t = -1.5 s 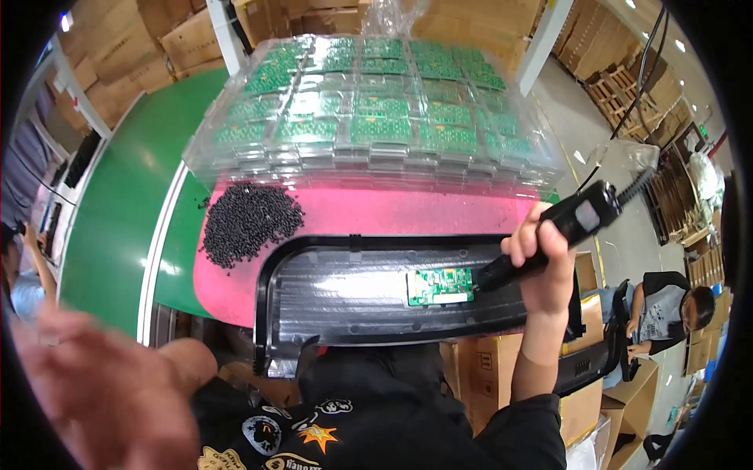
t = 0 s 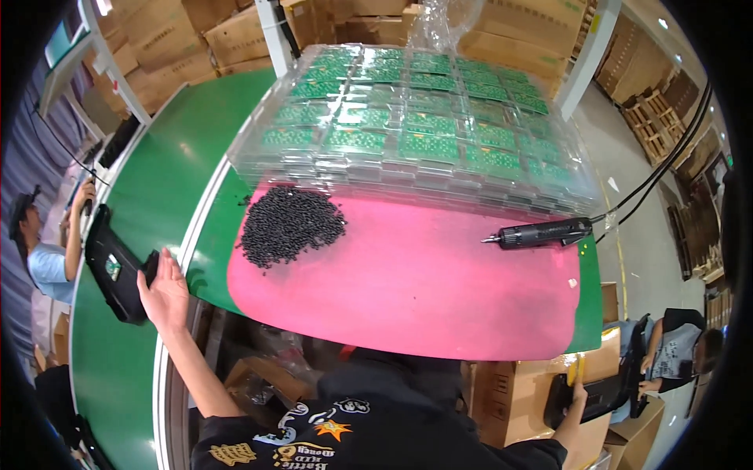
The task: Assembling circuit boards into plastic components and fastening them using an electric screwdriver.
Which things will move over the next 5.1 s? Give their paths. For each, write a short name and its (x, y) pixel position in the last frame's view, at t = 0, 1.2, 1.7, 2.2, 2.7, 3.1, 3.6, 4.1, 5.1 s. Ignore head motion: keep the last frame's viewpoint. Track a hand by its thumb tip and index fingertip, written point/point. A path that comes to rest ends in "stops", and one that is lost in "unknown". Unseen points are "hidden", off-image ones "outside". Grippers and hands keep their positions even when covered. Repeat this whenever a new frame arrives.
black electric screwdriver: (541, 234) (541, 234) (541, 234) (541, 234) (541, 234) (541, 234) (541, 234) (541, 234) (513, 187)
black plastic housing: (588, 398) (437, 308) (417, 292) (415, 298) (414, 307) stops
green circuit board: hidden hidden (311, 87) (308, 103) (462, 232) (441, 291) (437, 285) (436, 282) (432, 281)
left hand: (137, 269)/(161, 248) (316, 278)/(309, 268) (308, 271)/(295, 264) (311, 263)/(297, 249) (411, 263)/(432, 214) (406, 305)/(427, 266) (394, 297)/(413, 261) (392, 296)/(410, 258) (400, 293)/(409, 257)
right hand: (578, 375)/(573, 389) (512, 338)/(519, 317) (323, 102)/(314, 72) (307, 114)/(330, 55) (498, 244)/(508, 201) (471, 314)/(479, 276) (469, 308)/(474, 272) (504, 281)/(520, 231) (523, 162)/(510, 150)

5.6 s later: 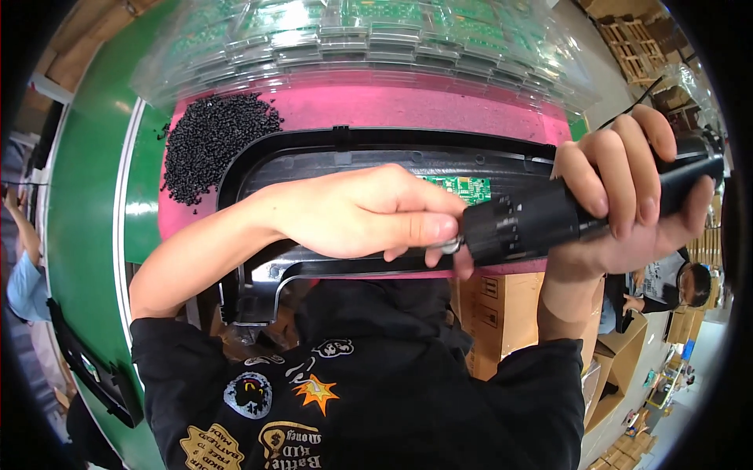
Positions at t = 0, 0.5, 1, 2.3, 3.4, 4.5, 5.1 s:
black electric screwdriver: (576, 206) (588, 218) (568, 232) (553, 192) (577, 139) (526, 155) (501, 126)
left hand: (461, 225)/(464, 245) (429, 188)/(441, 182) (419, 201)/(435, 196) (414, 187)/(415, 176) (410, 209)/(410, 199) (409, 174)/(395, 164) (396, 188)/(389, 170)
right hand: (707, 193)/(670, 149) (696, 244)/(644, 181) (676, 325)/(664, 237) (672, 302)/(648, 185) (609, 122)/(560, 103) (628, 151)/(543, 103) (548, 92)/(482, 77)

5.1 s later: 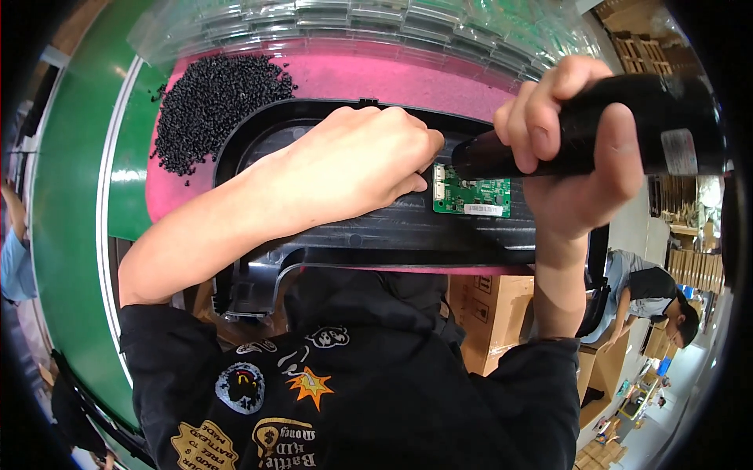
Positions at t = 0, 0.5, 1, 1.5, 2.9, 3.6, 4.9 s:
black electric screwdriver: (576, 135) (604, 229) (616, 232) (611, 210) (568, 133) (562, 199) (594, 227)
black plastic housing: (400, 206) (400, 206) (400, 206) (400, 206) (400, 206) (400, 206) (387, 191)
left hand: (417, 178)/(410, 158) (456, 197)/(468, 175) (249, 98)/(257, 76) (249, 87)/(251, 73) (362, 143)/(388, 112) (393, 169)/(407, 139) (348, 122)/(340, 92)
right hand: (625, 113)/(551, 77) (718, 309)/(702, 211) (671, 241)/(631, 191) (673, 240)/(630, 173) (616, 150)/(538, 95) (699, 332)/(704, 213) (634, 296)/(573, 175)

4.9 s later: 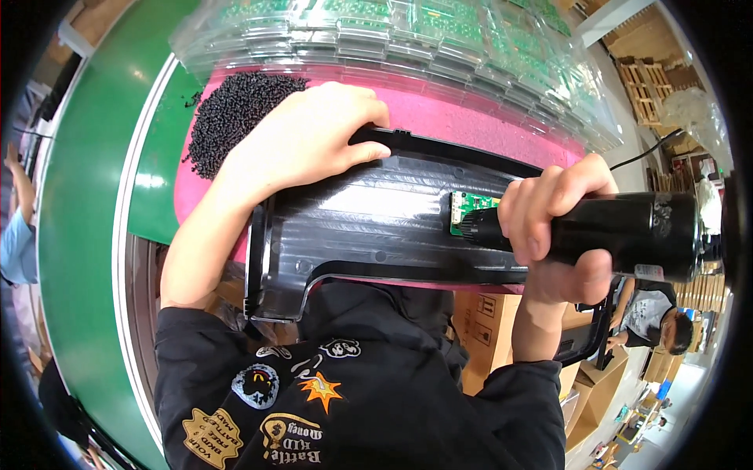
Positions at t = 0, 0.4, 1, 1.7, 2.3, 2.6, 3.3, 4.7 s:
black electric screwdriver: (582, 229) (582, 191) (545, 147) stops
black plastic housing: (406, 214) (409, 219) (455, 222) (79, 185) (61, 252) stops
green circuit board: (476, 211) (476, 211) (510, 227) (58, 184) (57, 253) stops
black plastic housing: (582, 337) (582, 337) (582, 337) (547, 341) (595, 310) (619, 210) (461, 238) (414, 217)
left hand: (380, 148)/(374, 122) (374, 155)/(374, 135) (341, 157)/(372, 134) (68, 250)/(63, 245) (158, 150)/(157, 124) (420, 138)/(443, 112) (419, 157)/(402, 136) (380, 141)/(367, 120)
right hand: (612, 265)/(564, 190) (634, 158)/(597, 141) (666, 282)/(676, 283) (559, 316)/(560, 330) (599, 315)/(597, 311) (593, 316)/(597, 314) (562, 283)/(651, 102) outside

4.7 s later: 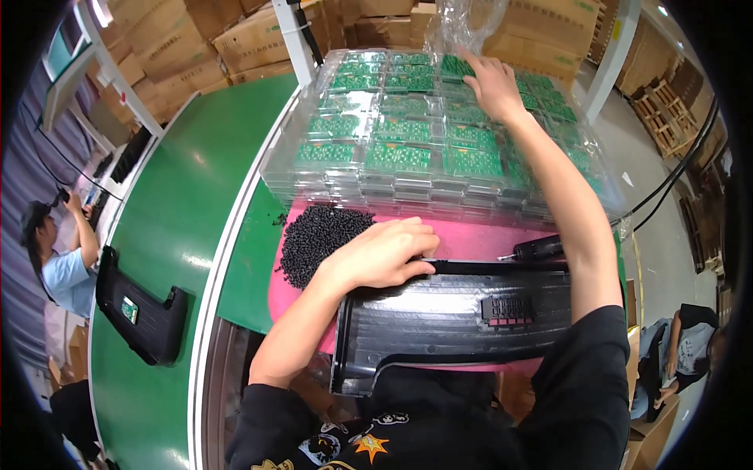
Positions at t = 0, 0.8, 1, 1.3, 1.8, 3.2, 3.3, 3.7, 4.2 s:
black electric screwdriver: (539, 249) (539, 249) (539, 249) (539, 249) (539, 249) (520, 189) (523, 188) (484, 218) (471, 227)
black plastic housing: (465, 317) (438, 310) stops
green circuit board: (461, 67) (525, 235) (479, 296) (461, 301) (458, 307) (498, 296) stops
left hand: (431, 271)/(421, 255) (474, 289)/(493, 236) (446, 317)/(466, 279) (431, 311)/(443, 276) (420, 303)/(436, 268) (362, 199)/(366, 191) (373, 198)/(376, 190) (407, 232)/(413, 223) (411, 241)/(413, 231)
right hand: (469, 83)/(462, 53) (570, 300)/(576, 227) (518, 331)/(526, 290) (497, 317)/(501, 283) (492, 309)/(494, 275) (526, 171)/(518, 159) (547, 164)/(524, 149) (560, 184)/(515, 155) (554, 229)/(530, 186)

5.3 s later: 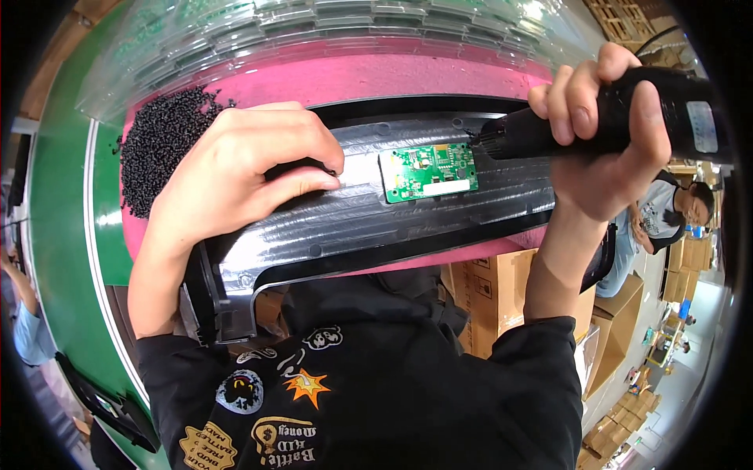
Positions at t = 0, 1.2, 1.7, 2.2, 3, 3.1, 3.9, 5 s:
black electric screwdriver: (594, 121) (588, 117) (584, 238) (537, 292) (434, 90) (428, 85) (395, 343) (482, 298)
small bunch of black screws: hidden hidden (413, 191) (354, 251) hidden hidden (315, 191) (270, 281)
left hand: (327, 182)/(322, 166) (375, 186)/(368, 177) (389, 202)/(387, 185) (365, 239)/(380, 231) (232, 58)/(234, 90) (239, 59)/(242, 83) (283, 214)/(281, 181) (291, 211)/(275, 190)
right hand: (655, 97)/(601, 65) (631, 78)/(577, 56) unknown

